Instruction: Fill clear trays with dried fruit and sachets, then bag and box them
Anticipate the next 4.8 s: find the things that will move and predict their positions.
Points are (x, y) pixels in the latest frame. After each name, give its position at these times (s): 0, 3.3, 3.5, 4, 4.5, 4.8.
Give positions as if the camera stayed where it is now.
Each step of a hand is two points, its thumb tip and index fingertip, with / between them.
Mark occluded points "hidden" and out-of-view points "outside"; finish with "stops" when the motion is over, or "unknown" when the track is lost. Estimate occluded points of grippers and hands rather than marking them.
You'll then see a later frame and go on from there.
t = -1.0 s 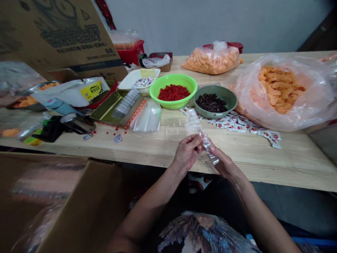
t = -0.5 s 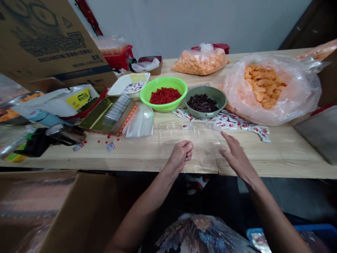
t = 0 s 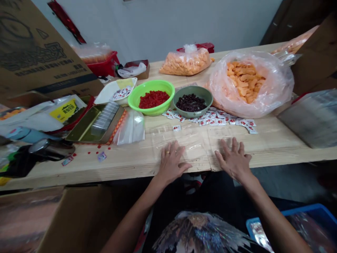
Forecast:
white and red sachet: hidden (182, 157) (183, 149) (153, 138) (171, 143) (170, 142)
white and red sachet: hidden (248, 125) (202, 139) (192, 141) stops
white and red sachet: hidden hidden (205, 132) (205, 136) (203, 139) (205, 140)
left hand: (188, 165)/(184, 148) (178, 162)/(190, 158) (184, 154)/(189, 150) (154, 139)/(154, 137) (170, 142)/(171, 139) (175, 156)/(175, 147)
right hand: (217, 151)/(222, 140) (251, 125)/(247, 121) (205, 130)/(201, 128) (207, 136)/(203, 132) (209, 151)/(201, 142) (214, 150)/(206, 138)

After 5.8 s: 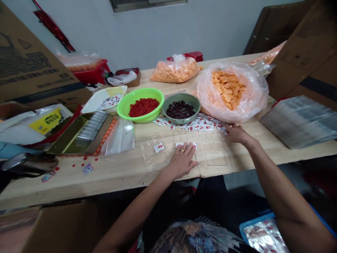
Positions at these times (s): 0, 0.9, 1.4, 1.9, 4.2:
white and red sachet: hidden (161, 126) (142, 152) hidden (148, 159)
white and red sachet: (224, 131) (207, 147) stops
left hand: (199, 163)/(197, 149) (162, 129)/(163, 124) (144, 152)/(146, 149) (163, 161)/(159, 147) (140, 151)/(136, 142)
right hand: (229, 134)/(224, 125) (224, 137)/(216, 129) (230, 130)/(230, 129) unknown

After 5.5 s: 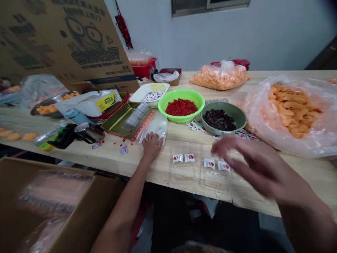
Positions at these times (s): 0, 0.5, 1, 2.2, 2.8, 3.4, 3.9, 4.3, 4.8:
handful of dark dried fruit: hidden hidden hidden (222, 123) (193, 146) (199, 138) (216, 146) (222, 149) (245, 157)
left hand: (161, 138)/(159, 137) (159, 138)/(158, 136) (189, 169)/(189, 156) (233, 193)/(229, 169) (190, 176)/(189, 161) (188, 147)/(187, 148) (181, 149)/(183, 150) (183, 151)/(185, 153) (216, 150)/(212, 151)

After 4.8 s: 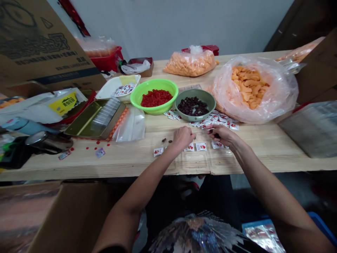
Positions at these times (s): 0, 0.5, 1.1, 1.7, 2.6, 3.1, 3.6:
handful of dark dried fruit: (216, 135) (200, 137) (236, 131) (235, 130) (234, 131) (225, 137) (225, 137)
left hand: (192, 135)/(190, 137) (192, 138)/(193, 138) (200, 135)/(200, 138) (199, 137)/(201, 137) (197, 135)/(196, 136) (196, 136)/(197, 136) (217, 132)/(217, 133)
right hand: (211, 135)/(206, 129) (204, 138)/(196, 137) (236, 132)/(232, 126) (236, 131)/(232, 128) (238, 135)/(230, 131) (237, 133)/(230, 130) (230, 138)/(224, 134)

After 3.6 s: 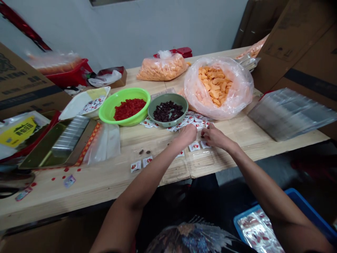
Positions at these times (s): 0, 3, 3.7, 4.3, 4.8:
left hand: (193, 134)/(194, 135) (127, 142)/(128, 138) (123, 158)/(130, 155) (133, 161)/(137, 161) (125, 156)/(127, 155)

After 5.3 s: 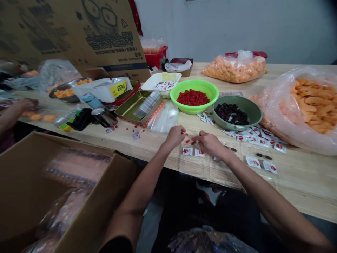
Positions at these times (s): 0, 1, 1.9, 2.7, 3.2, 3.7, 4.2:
handful of red goji berries: (196, 141) (204, 134) (200, 132) (203, 141) (242, 138) (225, 140) (232, 135)
left hand: (184, 134)/(186, 134) (194, 139)/(194, 138) (199, 130)/(202, 133) (198, 138)/(197, 139) (197, 132)/(201, 130) (217, 141)/(221, 141) (215, 143)/(217, 144)
right hand: (198, 144)/(192, 142) (204, 136)/(202, 135) (205, 135)/(200, 133) (208, 145)/(198, 143) (238, 138)/(236, 136) (228, 141)/(219, 140) (232, 136)/(226, 136)

